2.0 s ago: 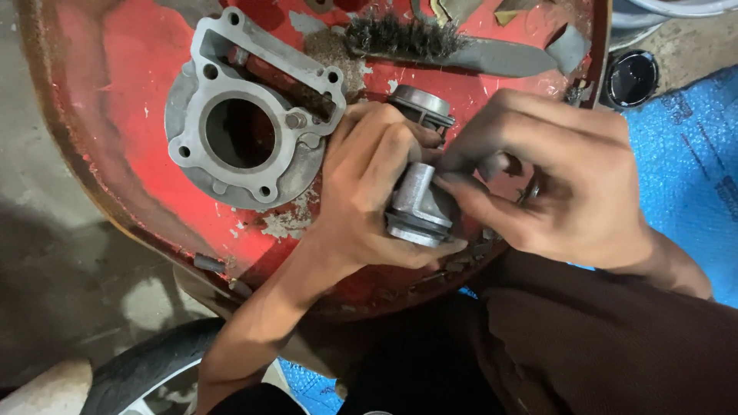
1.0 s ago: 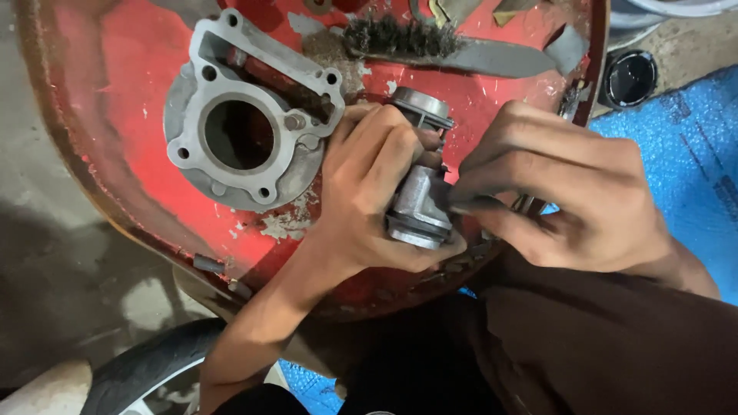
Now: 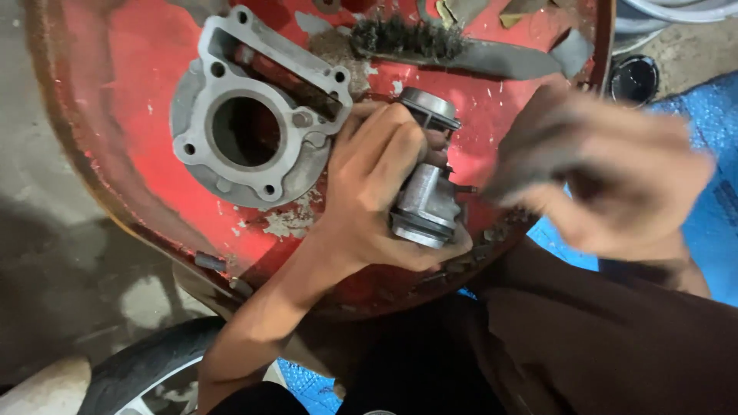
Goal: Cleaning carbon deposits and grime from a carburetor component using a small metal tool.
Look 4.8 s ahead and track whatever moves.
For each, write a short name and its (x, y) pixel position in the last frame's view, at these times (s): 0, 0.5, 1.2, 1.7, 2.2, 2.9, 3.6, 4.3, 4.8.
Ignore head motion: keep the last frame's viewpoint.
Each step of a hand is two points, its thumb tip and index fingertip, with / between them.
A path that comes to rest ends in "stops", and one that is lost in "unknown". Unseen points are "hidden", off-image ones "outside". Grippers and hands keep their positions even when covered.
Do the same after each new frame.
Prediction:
small gray sandpaper piece: (496, 193) (448, 181) (450, 181) (455, 196) (454, 197) (451, 176) (452, 200) (446, 202) (451, 207)
left hand: (473, 220)/(428, 163) (479, 241)/(426, 162) (483, 224)/(424, 163) (483, 225)/(429, 168) (482, 234)/(430, 163) (480, 241)/(435, 157) (481, 242)/(431, 162) (481, 232)/(436, 158) (482, 240)/(433, 160)
right hand: (497, 182)/(490, 181) (450, 186)/(474, 177) (440, 187)/(474, 195) (447, 203)/(486, 205) (446, 204)/(479, 208) (437, 187)/(472, 188) (446, 207)/(474, 204) (441, 217)/(466, 205) (450, 216)/(458, 210)

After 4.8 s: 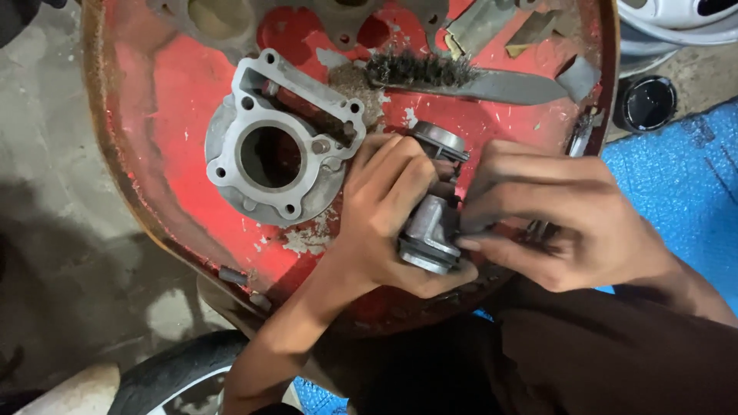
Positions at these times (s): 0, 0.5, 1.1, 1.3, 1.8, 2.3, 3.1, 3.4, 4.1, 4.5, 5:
small gray sandpaper piece: (458, 229) (452, 215) (462, 221) (466, 178) (495, 199) (455, 209) (454, 228) (457, 204) (457, 224) (458, 217) (463, 230)
left hand: (486, 261)/(441, 186) (486, 271)/(439, 192) (483, 257)/(438, 195) (469, 244)/(424, 206) (473, 244)/(440, 204) (478, 256)/(438, 198) (488, 259)/(439, 174) (489, 254)/(433, 167) (490, 250)/(433, 173) (492, 250)/(436, 174) (497, 256)/(440, 176)
right hand: (457, 238)/(464, 233) (451, 222)/(468, 215) (454, 230)/(472, 222) (460, 185)/(480, 191) (497, 206)/(509, 198) (466, 230)/(461, 216) (506, 232)/(459, 226) (506, 215)/(464, 221) (500, 216)/(459, 217) (504, 204)/(461, 210) (506, 213)/(458, 222)

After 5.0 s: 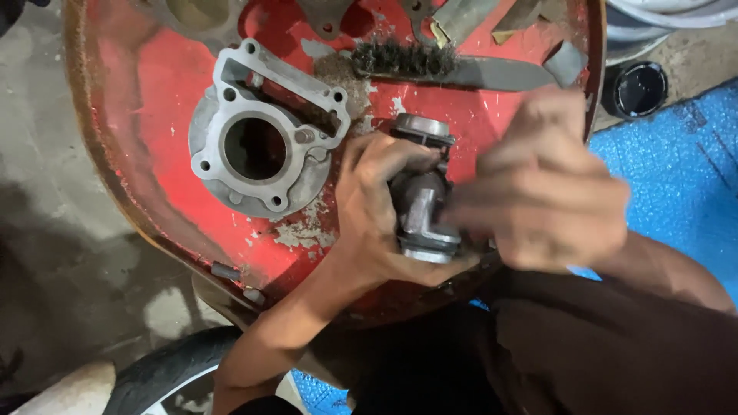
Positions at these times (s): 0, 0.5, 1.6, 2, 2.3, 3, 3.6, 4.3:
small gray sandpaper piece: (446, 212) (444, 186) (446, 182) (445, 214) (444, 194) (449, 191) (455, 206) (498, 132)
left hand: (482, 237)/(421, 158) (482, 244)/(420, 158) (475, 230)/(424, 157) (481, 246)/(424, 158) (475, 234)/(424, 160) (477, 235)/(425, 163) (477, 238)/(425, 159) (470, 224)/(431, 160)
right hand: (488, 192)/(441, 205) (491, 178)/(444, 197) (504, 170)/(449, 195) (492, 182)/(447, 208) (483, 177)/(446, 205) (484, 175)/(451, 201) (497, 191)/(458, 213) (512, 123)/(504, 129)

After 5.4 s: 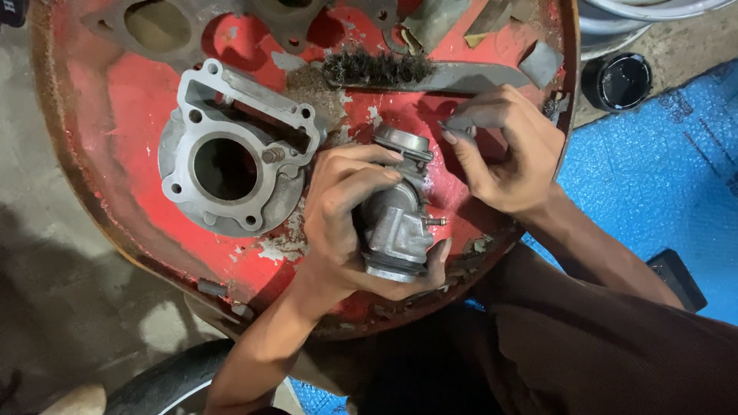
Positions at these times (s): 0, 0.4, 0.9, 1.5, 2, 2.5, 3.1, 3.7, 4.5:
left hand: (443, 241)/(388, 177) (443, 247)/(387, 187) (445, 249)/(398, 195) (445, 253)/(395, 195) (442, 251)/(393, 194) (444, 250)/(395, 191) (446, 251)/(397, 194) (440, 252)/(394, 192) (431, 250)/(391, 198)
right hand: (449, 126)/(457, 124) (445, 128)/(448, 130) (453, 134)/(453, 137) (451, 134)/(460, 136) (449, 127)/(464, 120) (447, 123)/(459, 114) (446, 124)/(459, 117) (441, 131)/(452, 139) (458, 120)/(463, 121)

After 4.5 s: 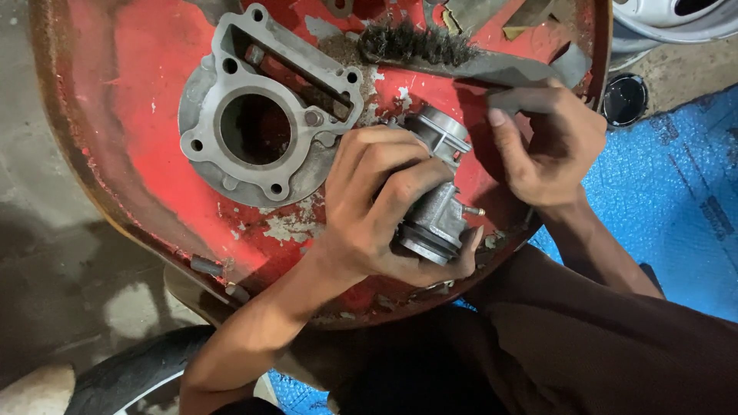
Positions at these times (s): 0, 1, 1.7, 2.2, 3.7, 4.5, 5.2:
silver carburetor body: (435, 187) (455, 179) (448, 178) (447, 178) (439, 190) (442, 188) (445, 191)
small gray sandpaper piece: (498, 104) (586, 133) (576, 99) hidden hidden hidden hidden
thin metal scraping tool: hidden (544, 189) (594, 152) (554, 192) (565, 177) (560, 179) (575, 153)
left hand: (479, 229)/(445, 170) (501, 245)/(453, 169) (491, 225)/(449, 164) (485, 224)/(450, 168) (483, 231)/(453, 172) (480, 231)/(455, 173) (488, 233)/(461, 172)
right hand: (498, 106)/(502, 107) (566, 145)/(577, 145) (569, 151)/(558, 119) (495, 176)/(487, 175) (505, 159)/(494, 170) (508, 173)/(498, 186) (484, 158)/(490, 164)

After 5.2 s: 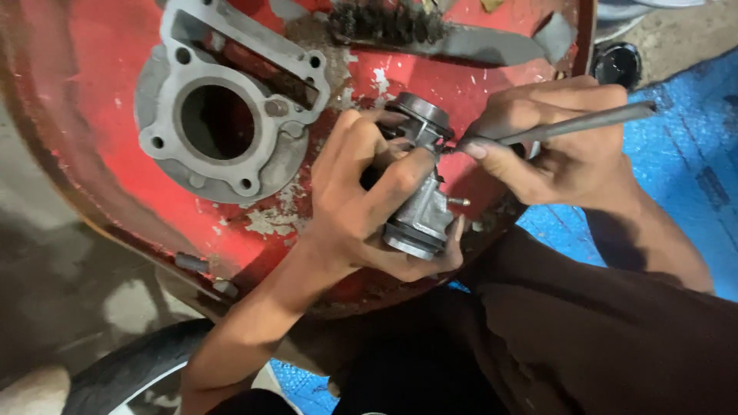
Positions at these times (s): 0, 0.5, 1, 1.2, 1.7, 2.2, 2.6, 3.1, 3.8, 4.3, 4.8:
small gray sandpaper piece: hidden hidden (472, 144) (488, 145) (472, 154) hidden hidden hidden hidden hidden hidden
thin metal scraping tool: (553, 129) (548, 149) (546, 127) (559, 125) (541, 136) (545, 142) (541, 155) (548, 129) (561, 127) (584, 135) (590, 140)
right hand: (459, 140)/(467, 145) (455, 150)/(459, 146) (461, 143)/(463, 147) (474, 139)/(473, 144) (475, 143)/(475, 150) (460, 151)/(459, 150) (472, 147)/(468, 153) (465, 132)/(472, 144) (475, 140)/(479, 148) (483, 136)/(490, 145) (493, 139)/(517, 144)

